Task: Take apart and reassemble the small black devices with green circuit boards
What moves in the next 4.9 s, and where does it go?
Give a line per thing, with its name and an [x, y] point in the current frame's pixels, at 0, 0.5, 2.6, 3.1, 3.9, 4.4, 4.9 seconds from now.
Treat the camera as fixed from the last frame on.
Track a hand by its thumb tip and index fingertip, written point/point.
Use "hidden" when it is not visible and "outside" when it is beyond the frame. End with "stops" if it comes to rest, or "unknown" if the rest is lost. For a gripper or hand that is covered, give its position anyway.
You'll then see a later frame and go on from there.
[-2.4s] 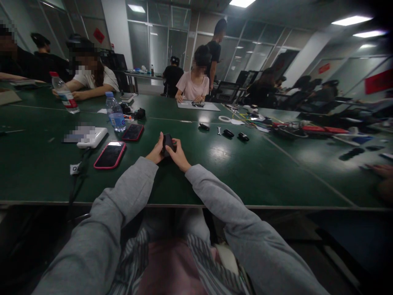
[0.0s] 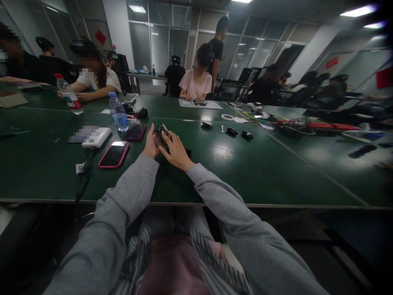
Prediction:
black plastic device case: [184, 154] [184, 154] hidden hidden [167, 145] stops
green circuit board: [161, 133] [188, 131] hidden hidden [165, 143] [170, 143] [170, 143]
left hand: [153, 124]/[166, 126] [156, 118]/[168, 116] [162, 133]/[163, 130] [162, 133]/[164, 132] [166, 130]/[170, 135] [171, 134]/[169, 132] [169, 136]/[167, 131]
right hand: [161, 147]/[161, 132] [182, 129]/[188, 126] unknown

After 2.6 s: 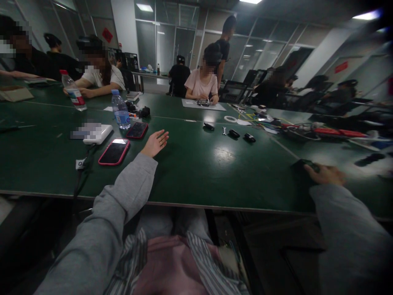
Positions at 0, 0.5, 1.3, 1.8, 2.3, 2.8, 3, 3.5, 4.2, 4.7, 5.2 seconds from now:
left hand: [162, 132]/[164, 130] [163, 132]/[164, 131] [166, 130]/[170, 135] [172, 134]/[170, 132] stops

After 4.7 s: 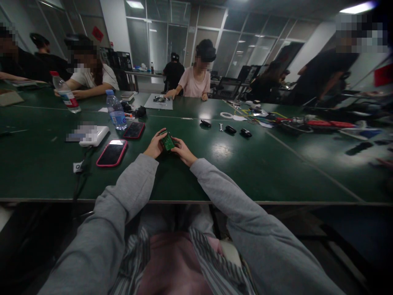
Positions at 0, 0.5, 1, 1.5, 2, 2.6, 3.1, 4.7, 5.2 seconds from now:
black plastic device case: [167, 143] [167, 143] [168, 142] [168, 142] [169, 140] [163, 138] [162, 137] hidden [178, 147]
green circuit board: [169, 141] [169, 141] [169, 141] [169, 140] hidden hidden [160, 143] [156, 136] [157, 135]
left hand: [167, 133]/[166, 128] [168, 134]/[166, 128] [167, 134]/[167, 127] [167, 133]/[166, 127] [162, 128]/[173, 134] [152, 126]/[170, 130] unknown
right hand: [171, 150]/[172, 138] [170, 148]/[172, 137] [171, 147]/[173, 137] [170, 146]/[173, 137] [167, 150]/[170, 133] [166, 150]/[163, 133] [166, 148]/[165, 131] unknown

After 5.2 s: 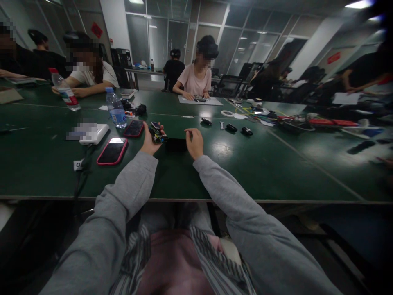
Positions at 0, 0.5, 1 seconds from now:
green circuit board: [157, 133] [160, 125] [183, 126]
left hand: [145, 121]/[159, 120] [145, 118]/[161, 117] [155, 116]/[165, 115]
right hand: [186, 133]/[183, 133] [163, 137]/[158, 127] [176, 125]/[182, 117]

